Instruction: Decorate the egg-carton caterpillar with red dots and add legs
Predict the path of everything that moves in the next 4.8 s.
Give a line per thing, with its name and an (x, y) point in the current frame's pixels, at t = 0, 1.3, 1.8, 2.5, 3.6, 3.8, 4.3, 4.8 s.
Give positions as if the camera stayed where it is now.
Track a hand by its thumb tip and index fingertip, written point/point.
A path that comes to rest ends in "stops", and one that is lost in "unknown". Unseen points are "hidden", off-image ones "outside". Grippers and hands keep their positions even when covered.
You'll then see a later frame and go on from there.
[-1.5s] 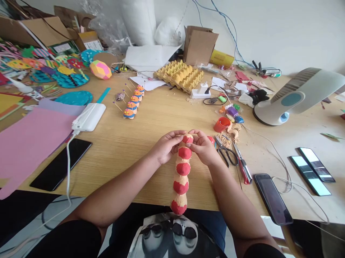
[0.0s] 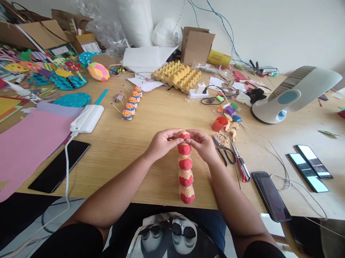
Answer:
right hand: (186, 140)/(186, 132) (187, 139)/(185, 131) (185, 137)/(186, 134) (185, 139)/(185, 134) (189, 136)/(187, 132) (189, 136)/(189, 135) (191, 132)/(188, 134) (190, 134)/(187, 132)

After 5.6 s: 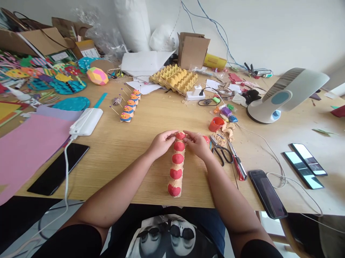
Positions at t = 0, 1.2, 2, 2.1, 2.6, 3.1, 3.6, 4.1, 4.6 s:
small plastic bag of red clay: (206, 140) (193, 135) (186, 140) (186, 140) (186, 141) (185, 141) (189, 139) (188, 141) (202, 136)
left hand: (176, 139)/(178, 131) (174, 134)/(178, 130) (174, 134)/(175, 136) (174, 135)/(175, 136) (180, 140)/(181, 138) (178, 137)/(178, 139) (180, 138)/(173, 124) (181, 141)/(175, 127) (166, 128)/(179, 129)
right hand: (183, 139)/(181, 132) (189, 137)/(191, 128) (183, 143)/(182, 134) (183, 142)/(182, 134) (182, 144)/(180, 131) (180, 144)/(179, 132) (185, 139)/(190, 136) (182, 139)/(183, 142) (197, 133)/(196, 128)

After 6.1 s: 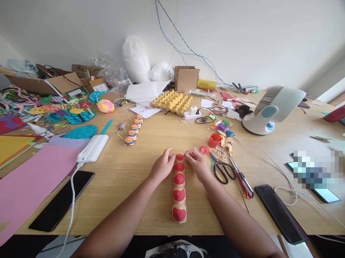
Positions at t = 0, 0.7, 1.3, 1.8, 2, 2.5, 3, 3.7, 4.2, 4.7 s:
left hand: (174, 156)/(173, 149) (179, 154)/(177, 150) stops

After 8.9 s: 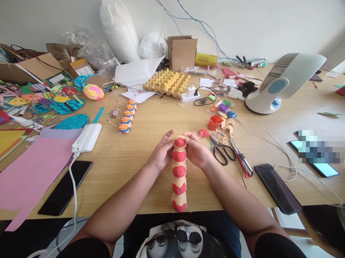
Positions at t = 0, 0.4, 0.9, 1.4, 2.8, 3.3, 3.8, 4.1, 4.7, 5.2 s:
right hand: (185, 137)/(186, 135) (185, 137)/(188, 135) (180, 143)/(187, 134) (182, 142)/(186, 135) (181, 146)/(180, 138) (183, 146)/(181, 139) (185, 141)/(184, 136) (184, 141)/(185, 136) (186, 138)/(189, 137) (187, 139)/(188, 137)

